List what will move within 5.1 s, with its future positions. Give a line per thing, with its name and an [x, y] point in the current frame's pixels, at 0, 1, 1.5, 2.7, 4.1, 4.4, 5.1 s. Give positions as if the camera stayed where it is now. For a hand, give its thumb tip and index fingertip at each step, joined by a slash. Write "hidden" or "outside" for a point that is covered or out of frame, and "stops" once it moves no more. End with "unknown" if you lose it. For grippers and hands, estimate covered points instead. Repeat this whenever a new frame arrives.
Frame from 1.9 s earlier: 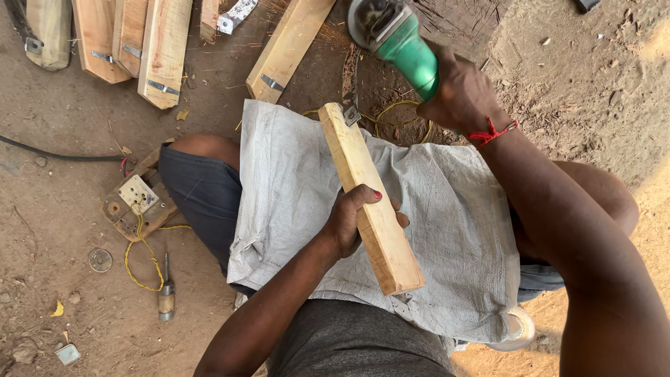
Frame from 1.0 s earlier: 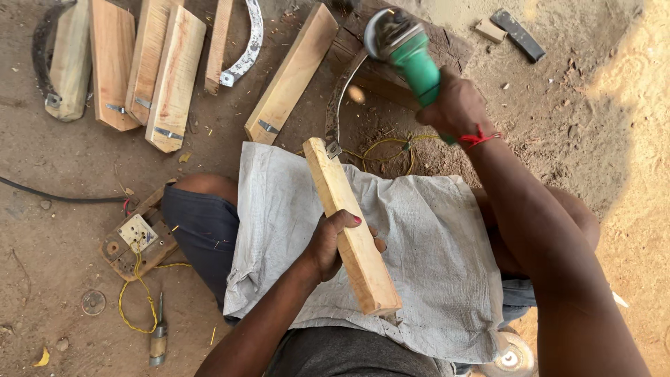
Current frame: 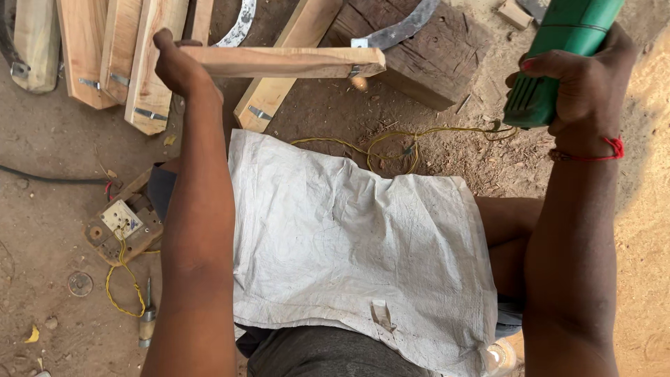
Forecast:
green angle grinder: [571, 31] [551, 17] [478, 53] [436, 52] [403, 86] [401, 88] [407, 87]
wooden cutter board with curved blade: [281, 62] [302, 83] [299, 84] [274, 53] stops
wooden cutter board with dark curved blade: [293, 42] [257, 66] [249, 70] stops
left hand: [163, 26]/[195, 36] [279, 113]/[263, 116] [324, 99]/[299, 64] [408, 88]/[405, 83] [422, 107]/[424, 108] [419, 109]/[420, 110] [427, 112]/[428, 114]
right hand: [536, 67]/[561, 27] [508, 91]/[525, 57] [463, 115]/[487, 81] [432, 107]/[452, 72] [387, 232]/[467, 162] [452, 285]/[435, 293] outside

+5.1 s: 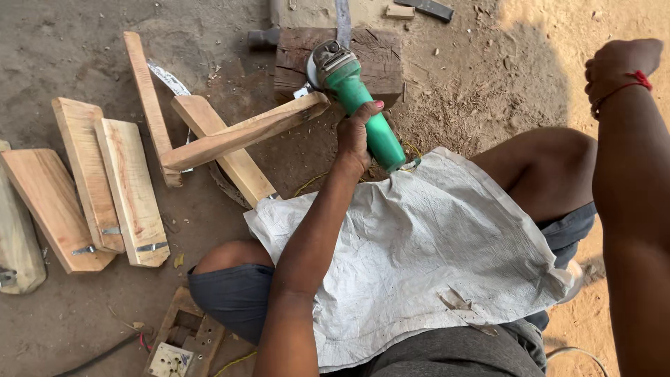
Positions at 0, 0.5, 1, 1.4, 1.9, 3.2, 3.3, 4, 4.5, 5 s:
green angle grinder: [353, 96] [363, 92] [364, 75] [361, 72] [354, 68] [365, 81] [364, 70] [356, 75] [360, 75] [384, 77]
left hand: [379, 106]/[380, 108] [385, 99]/[391, 99] [391, 80]/[395, 76] [386, 76]/[390, 75] [379, 74]/[384, 71] [388, 82]/[396, 81] [392, 78]/[395, 84] [382, 76]/[390, 77] [381, 82]/[386, 77] [413, 85]/[420, 88]
right hand: [596, 40]/[582, 37] [386, 158]/[396, 108] [382, 128]/[382, 86] [380, 115]/[381, 82] [365, 112]/[370, 79] [376, 121]/[387, 96] [367, 114]/[381, 90] [369, 111]/[379, 96] [374, 114]/[385, 88] [388, 115]/[403, 101]

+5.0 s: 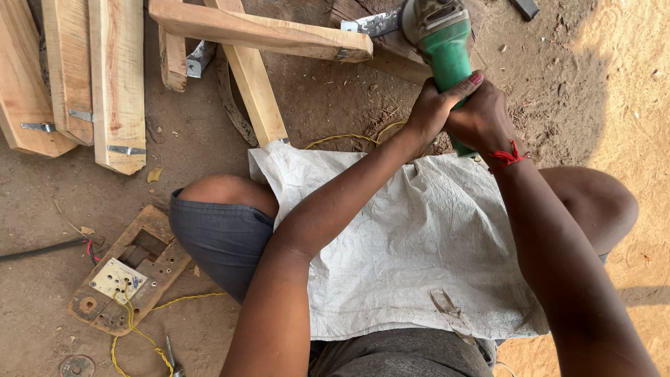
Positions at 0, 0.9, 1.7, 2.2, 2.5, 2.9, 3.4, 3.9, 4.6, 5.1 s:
green angle grinder: [447, 58] [436, 40] [430, 60] [420, 58] [418, 51] [425, 47] [468, 39] [444, 35] [437, 50] [413, 63]
left hand: [475, 79]/[476, 85] [469, 41]/[465, 55] [460, 74]/[459, 75] [451, 76]/[449, 84] [450, 65]/[451, 69] [460, 55]/[456, 65] [492, 16]/[480, 29] [485, 36]/[477, 43] [480, 55]/[476, 55] [457, 70]/[451, 74]
right hand: [435, 100]/[454, 92] [427, 92]/[446, 72] [426, 102]/[446, 83] [417, 99]/[431, 83] [415, 94]/[425, 80] [419, 93]/[433, 77] [446, 64]/[464, 36] [441, 74]/[457, 53] [439, 93]/[448, 76] [425, 108]/[435, 87]

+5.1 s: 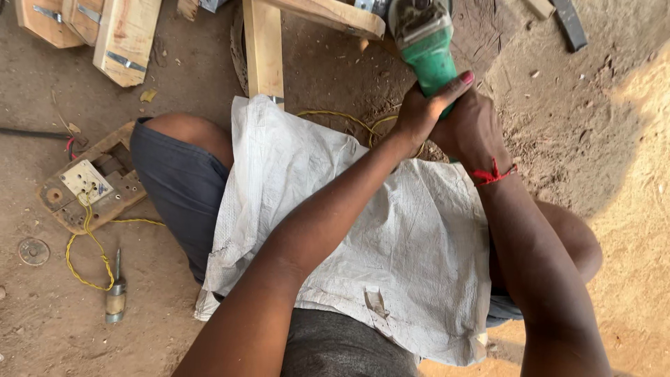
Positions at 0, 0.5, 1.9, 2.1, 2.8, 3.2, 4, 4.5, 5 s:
green angle grinder: [432, 61] [442, 51] [452, 32] [463, 27] [458, 39] [435, 50] [500, 29] [475, 43] [464, 46]
left hand: [471, 78]/[469, 84] [477, 62]/[479, 54] [492, 36]/[487, 42] [492, 44]/[484, 55] [493, 35]/[480, 42] [470, 39]/[463, 48] [546, 27]/[528, 32] [517, 55]/[510, 59] [501, 55]/[506, 53]
right hand: [433, 112]/[450, 93] [432, 118]/[478, 41] [436, 107]/[459, 55] [438, 104]/[469, 54] [440, 100]/[468, 49] [427, 105]/[454, 60] [463, 80]/[501, 37] [455, 96]/[482, 68] [446, 96]/[476, 71]

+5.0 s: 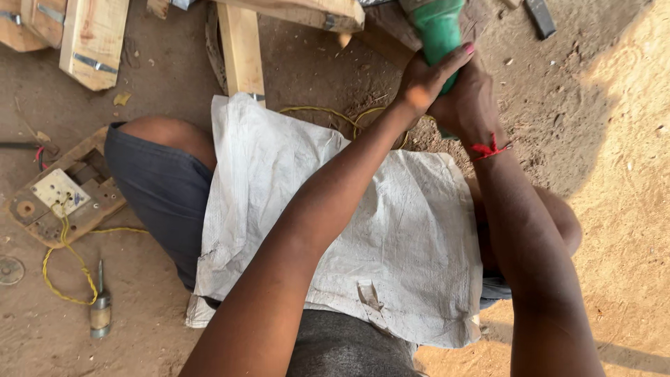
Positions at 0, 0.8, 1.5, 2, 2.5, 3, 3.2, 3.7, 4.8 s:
green angle grinder: [441, 35] [432, 33] [440, 46] [415, 46] [418, 44] [424, 43] [428, 48] [421, 32] [453, 37]
left hand: [476, 42]/[481, 41] [463, 45]/[468, 45] [461, 56]/[469, 56] [453, 34]/[456, 33] [448, 32]/[454, 27] [448, 31]/[451, 32] [455, 38]/[460, 36] [453, 28]/[447, 43] [481, 57]/[478, 60]
right hand: [426, 86]/[454, 60] [419, 88]/[442, 55] [420, 89]/[451, 59] [413, 81]/[435, 48] [410, 79]/[434, 52] [415, 79]/[438, 48] [422, 86]/[450, 50] [415, 83]/[437, 49] [434, 87]/[457, 72]

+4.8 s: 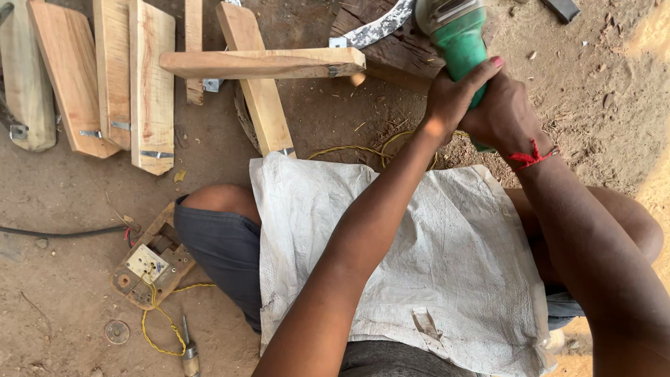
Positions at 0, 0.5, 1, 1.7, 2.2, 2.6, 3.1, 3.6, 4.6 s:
green angle grinder: [461, 47] [445, 39] [445, 52] [475, 31] [501, 21] [421, 70] [459, 29] [443, 22] [441, 37]
wooden cutter board with curved blade: [263, 64] [263, 64] [263, 64] [263, 64] [219, 47] [166, 62] [165, 40] [157, 63] [168, 58]
left hand: [495, 60]/[494, 62] [478, 51]/[474, 52] [476, 61]/[477, 66] [442, 59]/[431, 67] [280, 30]/[268, 26] [253, 53]/[218, 53] [253, 35]/[221, 34] [251, 51]/[213, 50] [243, 46]/[229, 47]
right hand: [452, 99]/[473, 78] [437, 88]/[459, 68] [438, 103]/[459, 80] [456, 87]/[459, 49] [471, 86]/[487, 47] [422, 136]/[438, 73] [449, 92]/[469, 49] [435, 86]/[456, 32] [442, 103]/[464, 28]

